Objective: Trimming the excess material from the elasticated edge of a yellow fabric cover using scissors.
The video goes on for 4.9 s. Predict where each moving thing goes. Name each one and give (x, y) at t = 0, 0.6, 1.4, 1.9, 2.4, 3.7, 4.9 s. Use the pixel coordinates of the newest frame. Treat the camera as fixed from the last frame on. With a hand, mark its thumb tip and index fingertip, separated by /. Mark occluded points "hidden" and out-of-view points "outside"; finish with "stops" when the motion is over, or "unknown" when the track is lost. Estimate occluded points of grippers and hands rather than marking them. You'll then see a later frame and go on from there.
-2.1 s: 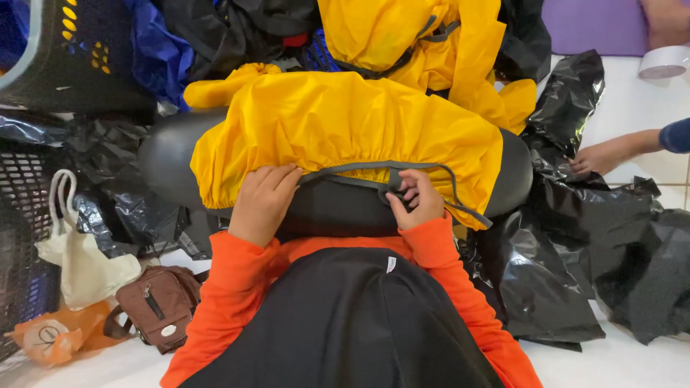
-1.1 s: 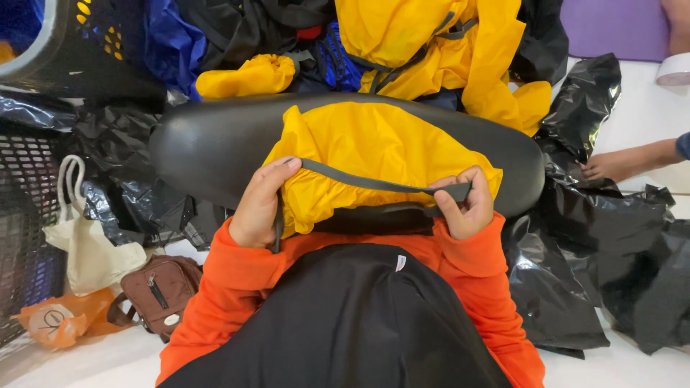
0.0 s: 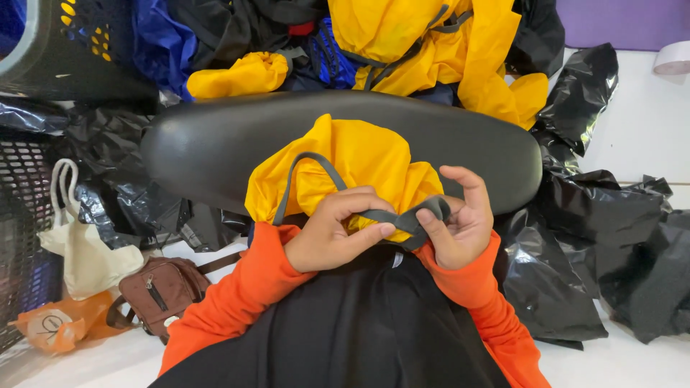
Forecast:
yellow fabric cover with gray elastic edge: (345, 167) (340, 168) (351, 176) (350, 175) (370, 177) (355, 178) (377, 184)
left hand: (391, 228)/(400, 222) (393, 231)/(395, 225) (374, 215)/(369, 212) (374, 218)/(362, 213) (336, 217)/(334, 211) (378, 217)/(388, 216) (317, 199)/(328, 189)
right hand: (424, 210)/(446, 171) (409, 221)/(429, 181) (415, 252)/(435, 188) (423, 216)/(421, 201) (464, 202)/(467, 194) (431, 218)/(422, 165) (492, 206)/(483, 207)

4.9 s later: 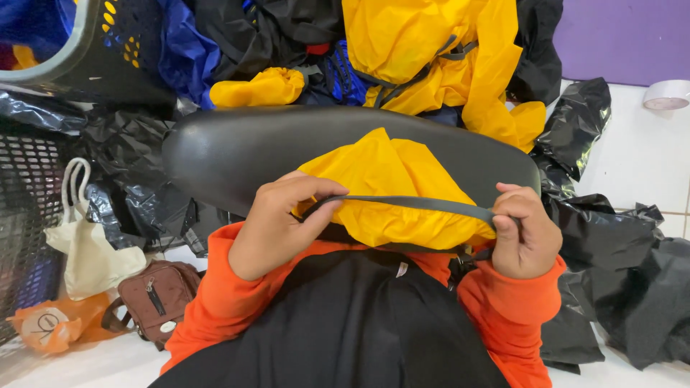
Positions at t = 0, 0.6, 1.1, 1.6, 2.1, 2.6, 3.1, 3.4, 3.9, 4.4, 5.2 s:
yellow fabric cover with gray elastic edge: (390, 189) (392, 195) (390, 196) (397, 191) (399, 193) (409, 177) (372, 171) (372, 195) (377, 195) (368, 180) (367, 201)
left hand: (333, 200)/(345, 190) (361, 227)/(371, 222) (316, 195)/(333, 174) (322, 188)/(336, 192) (327, 187)/(344, 196) (377, 209)/(388, 192) (301, 187)/(322, 175) (322, 203)/(335, 200) (337, 197)/(359, 189) (379, 252)/(389, 196) (319, 220)/(323, 229)
right hand: (499, 213)/(489, 215) (477, 248)/(469, 188) (470, 218)/(469, 216) (477, 198)/(475, 201) (488, 203)/(486, 204) (435, 224)/(435, 222) (490, 225)/(480, 228) (495, 214)/(480, 224) (501, 219)/(489, 224) (438, 230)/(436, 223) (524, 233)/(517, 235)

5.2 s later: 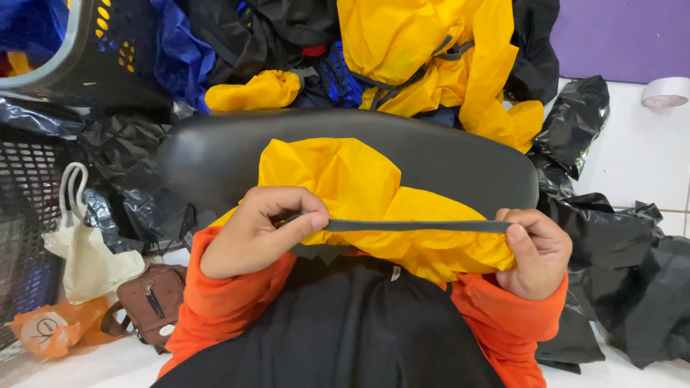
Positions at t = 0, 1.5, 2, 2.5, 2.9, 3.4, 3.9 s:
yellow fabric cover with gray elastic edge: (364, 203) (392, 198) (403, 207) (406, 209) (404, 208) (402, 205) (414, 196)
left hand: (317, 222)/(321, 231) (389, 240)/(409, 219) (381, 236)/(395, 240) (369, 234)/(377, 262) (377, 229)/(387, 263) (399, 253)/(409, 184) (359, 220)/(371, 210)
right hand: (522, 232)/(515, 235) (484, 230)/(470, 241) (479, 229)/(468, 235) (481, 219)/(471, 225) (483, 214)/(471, 222) (414, 246)/(425, 240) (514, 227)/(503, 237)

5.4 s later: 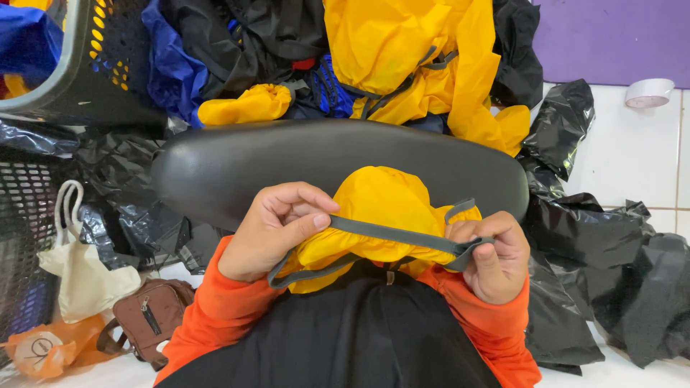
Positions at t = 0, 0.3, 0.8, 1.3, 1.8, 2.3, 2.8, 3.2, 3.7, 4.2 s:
yellow fabric cover with gray elastic edge: (379, 219) (383, 212) (395, 203) (403, 215) (394, 216) (405, 191) (388, 199) (375, 209) (373, 210) (372, 195)
left hand: (323, 219)/(333, 208) (331, 234)/(344, 222) (373, 244)/(392, 237) (335, 242)/(344, 229) (330, 218)/(335, 239) (396, 227)/(399, 218) (297, 170)/(309, 153) (302, 213)/(318, 218) (302, 189)/(317, 205) (370, 208)/(394, 208)
right hand: (486, 244)/(477, 247) (483, 233)/(471, 242) (396, 246)/(399, 246) (469, 239)/(456, 249) (468, 219)/(457, 242) (407, 221)/(404, 200) (456, 216)/(452, 214) (495, 217)/(482, 222) (486, 212)/(475, 217) (395, 237)/(422, 177)

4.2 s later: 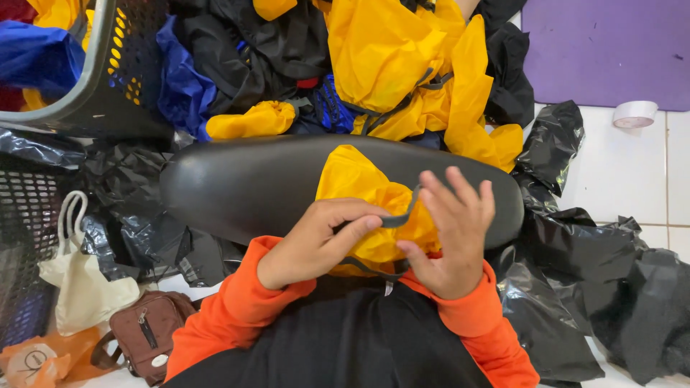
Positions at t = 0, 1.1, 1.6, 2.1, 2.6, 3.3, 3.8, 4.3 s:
yellow fabric cover with gray elastic edge: (372, 205) (375, 223) (355, 196) (390, 191) (390, 204) (384, 190) (383, 192) (376, 192)
black-handled scissors: hidden hidden (476, 229) (493, 252) (516, 281) (461, 288) (460, 283) (426, 269)
left hand: (371, 217)/(393, 217) (375, 247)/(379, 226) (338, 226)/(340, 217) (375, 201)/(380, 162) (395, 216)/(399, 190) (406, 242)/(416, 215) (406, 243)/(415, 220) (403, 233)/(408, 211)
right hand: (395, 244)/(419, 187) (463, 237)/(472, 231) (521, 232)/(518, 237) (473, 258)/(467, 233) (536, 303)/(502, 270) (490, 320)/(435, 288) (494, 311)/(438, 286) (404, 285)/(428, 245)

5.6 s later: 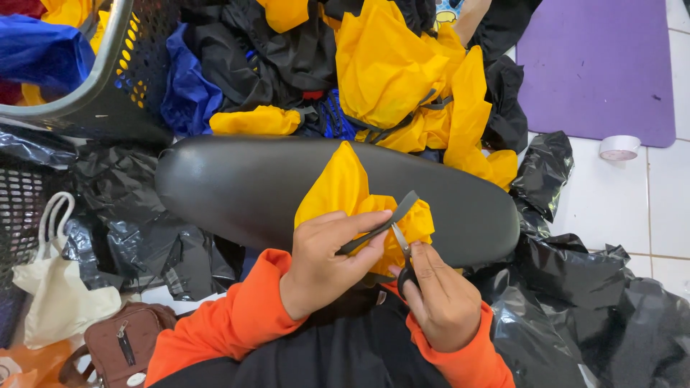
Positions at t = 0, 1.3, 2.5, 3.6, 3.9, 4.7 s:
yellow fabric cover with gray elastic edge: (358, 205) (366, 211) (384, 213) (383, 207) (387, 200) (388, 198)
black-handled scissors: (406, 259) (464, 259) (501, 224) (434, 284) (458, 274) (439, 272)
left hand: (380, 238)/(386, 214) (384, 247)/(397, 218) (383, 265)/(393, 238) (391, 260)/(397, 245) (395, 260)/(404, 244) (394, 257)/(396, 251)
right hand: (408, 276)/(415, 245) (424, 260)/(452, 229) (465, 225)/(492, 206) (410, 278)/(443, 259) (431, 269)/(459, 267) (404, 279)/(439, 251)

